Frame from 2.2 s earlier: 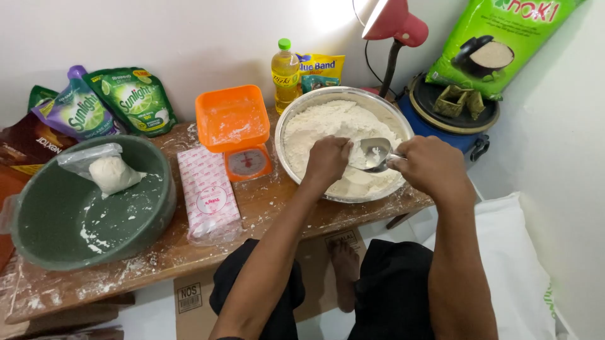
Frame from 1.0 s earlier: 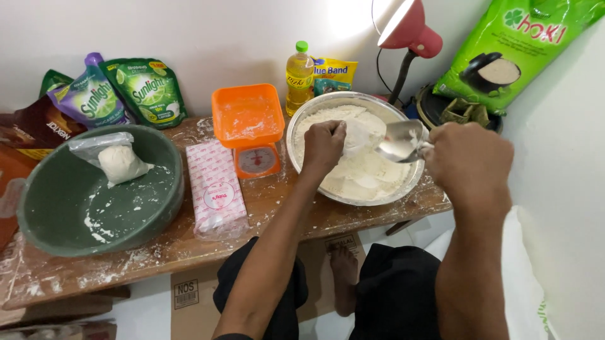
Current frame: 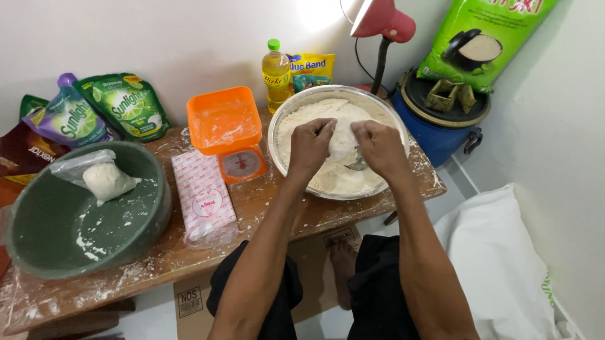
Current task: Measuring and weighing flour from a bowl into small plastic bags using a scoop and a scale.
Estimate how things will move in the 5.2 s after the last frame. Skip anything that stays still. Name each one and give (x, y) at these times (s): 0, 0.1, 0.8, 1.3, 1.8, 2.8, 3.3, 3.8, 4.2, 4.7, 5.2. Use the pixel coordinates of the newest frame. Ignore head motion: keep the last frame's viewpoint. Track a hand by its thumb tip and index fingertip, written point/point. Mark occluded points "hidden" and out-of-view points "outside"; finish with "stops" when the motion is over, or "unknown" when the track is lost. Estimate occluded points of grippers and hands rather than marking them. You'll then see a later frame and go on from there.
small clear plastic bag of flour: (342, 142) (341, 142) (341, 134) (323, 125) (272, 108) (214, 112) (209, 119) (209, 119) (209, 119) (209, 119) (219, 114)
left hand: (332, 124)/(336, 121) (333, 124)/(336, 121) (327, 123)/(324, 114) (311, 111)/(310, 109) (254, 87)/(254, 85) (194, 96)/(194, 92) (163, 133)/(142, 124) (162, 156)/(159, 144) (176, 159)/(177, 150) (181, 131)/(182, 124) (202, 104)/(195, 102)
right hand: (353, 120)/(360, 137) (352, 129)/(353, 140) (353, 120)/(351, 122) (340, 105)/(340, 107) (287, 78)/(287, 80) (221, 84)/(231, 90) (250, 119)/(255, 110) (270, 134)/(275, 127) (268, 133)/(272, 125) (261, 130)/(265, 129) (246, 96)/(251, 111)

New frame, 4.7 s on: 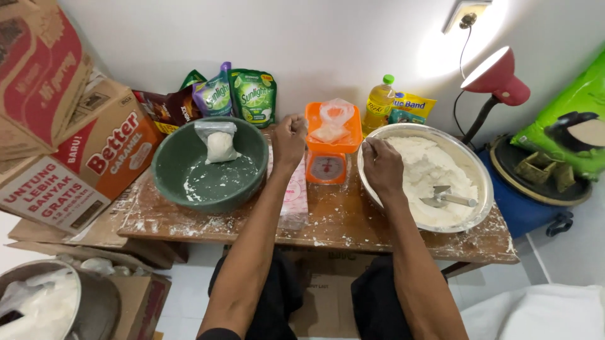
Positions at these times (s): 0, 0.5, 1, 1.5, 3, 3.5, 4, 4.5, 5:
metal flour scoop: (441, 197) (441, 197) (441, 197) (441, 197) (444, 185) (442, 195) (429, 198) (404, 192) (452, 196)
small clear plastic bag of flour: (333, 121) (334, 119) (338, 120) (343, 111) (429, 166) (424, 161) (421, 159) (418, 156) (424, 165)
left hand: (303, 124)/(304, 118) (323, 109)/(316, 106) (332, 112)/(328, 117) (331, 103)/(334, 108) (423, 153)/(421, 156) (415, 149)/(412, 152) (413, 144)/(411, 148) (410, 143)/(409, 147) (416, 149)/(415, 155)
right hand: (364, 142)/(365, 142) (360, 112)/(357, 125) (348, 114)/(348, 128) (353, 111)/(348, 124) (444, 177)/(449, 179) (459, 202)/(456, 209) (451, 215)/(451, 219) (420, 208)/(420, 210) (469, 209)/(472, 213)

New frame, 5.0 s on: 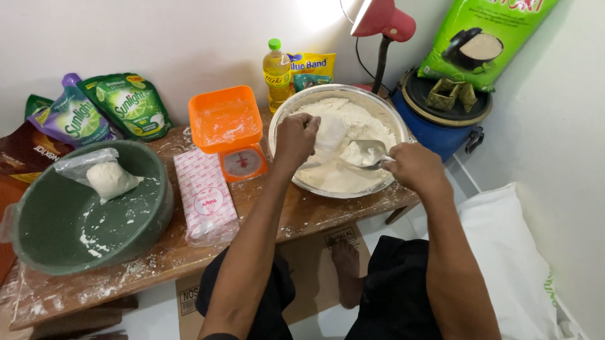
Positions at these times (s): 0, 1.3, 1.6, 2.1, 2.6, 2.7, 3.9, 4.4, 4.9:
metal flour scoop: (368, 155) (377, 150) (370, 141) (365, 131) (394, 144) (382, 154) (361, 162) stops
small clear plastic bag of flour: (328, 135) (354, 149) (357, 145) (352, 138) (347, 131) (342, 129) (344, 125) (332, 119) (306, 113)
left hand: (317, 119)/(319, 125) (348, 136)/(350, 135) (349, 137)/(352, 137) (344, 133)/(347, 133) (332, 118)/(335, 127) (329, 118)/(334, 118) (335, 119)/(327, 102) (319, 107)/(315, 95) (295, 95)/(290, 86)
right hand: (384, 164)/(389, 166) (399, 158)/(402, 151) (389, 133)/(392, 137) (397, 118)/(401, 132) (421, 155)/(431, 165) (399, 160)/(405, 163) (357, 116)/(356, 135) (344, 107)/(343, 124) (320, 95)/(321, 113)

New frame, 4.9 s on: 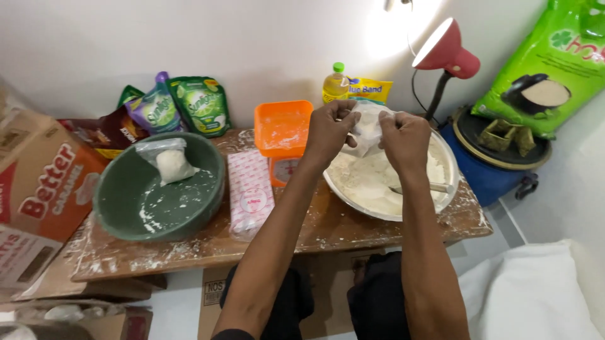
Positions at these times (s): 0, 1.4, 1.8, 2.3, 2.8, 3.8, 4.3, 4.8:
small clear plastic bag of flour: (367, 129) (280, 121) (285, 127) (286, 125) (286, 125) (290, 117) (311, 111) (366, 136)
left hand: (358, 112)/(354, 103) (268, 105)/(261, 101) (268, 110)/(259, 105) (260, 138)/(257, 135) (259, 142)/(255, 136) (275, 104)/(280, 104) (295, 94)/(300, 92) (355, 117)/(355, 116)
right hand: (382, 115)/(379, 132) (283, 102)/(303, 108) (294, 106)/(308, 121) (323, 132)/(326, 142) (314, 141)/(320, 145) (302, 111)/(309, 127) (325, 106)/(332, 122) (383, 125)/(384, 140)

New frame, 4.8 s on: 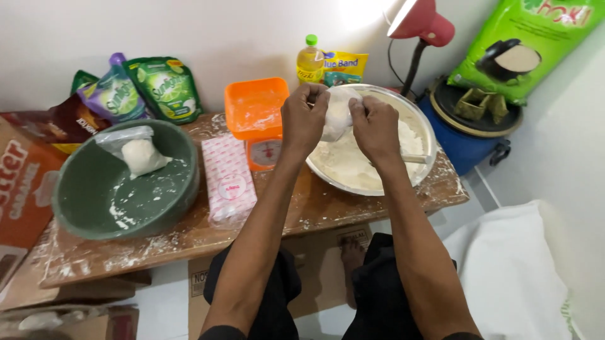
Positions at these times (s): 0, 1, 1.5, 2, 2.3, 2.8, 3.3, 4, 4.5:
metal flour scoop: (408, 159) (408, 159) (387, 162) (400, 167) (383, 171) (378, 166) (409, 155) (427, 151) (405, 156)
small clear plastic bag of flour: (337, 113) (372, 140) (356, 138) (358, 135) (357, 136) (358, 136) (362, 139) (373, 144) (376, 153)
left hand: (325, 93)/(325, 93) (363, 122)/(361, 122) (347, 120)/(346, 120) (347, 116)/(346, 116) (343, 116)/(344, 116) (347, 118)/(346, 120) (353, 124)/(351, 127) (365, 133)/(362, 135) (368, 138)/(368, 139)
right hand: (354, 100)/(357, 117) (389, 128)/(385, 126) (402, 157)/(402, 166) (420, 173)/(426, 177) (404, 180)/(406, 178) (399, 175)/(401, 175) (431, 166)/(431, 163) (454, 166)/(456, 176) (431, 169)/(429, 162)

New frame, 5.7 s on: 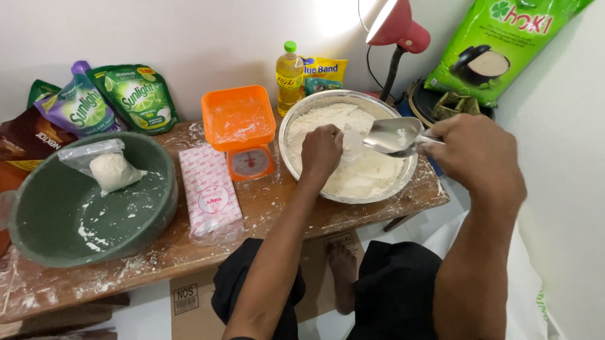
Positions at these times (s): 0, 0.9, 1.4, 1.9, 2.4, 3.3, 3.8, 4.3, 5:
metal flour scoop: (396, 137) (374, 166) stops
small clear plastic bag of flour: (352, 144) (352, 149) (350, 149) (344, 136) (354, 129) (274, 92) (246, 106) (235, 107) (235, 107)
left hand: (341, 134)/(341, 138) (348, 131)/(349, 131) (347, 137)/(349, 133) (339, 116)/(343, 118) (345, 113)/(348, 114) (258, 59)/(262, 59) (231, 81)/(236, 89) (184, 93)/(182, 97) (192, 155)/(195, 156)
right hand: (426, 146)/(426, 149) (379, 126)/(384, 138) (362, 132)/(356, 143) (349, 139)/(348, 140) (387, 112)/(367, 135) (284, 69)/(289, 85) (256, 90)/(264, 100) (276, 98)/(275, 111) (315, 134)/(314, 136)

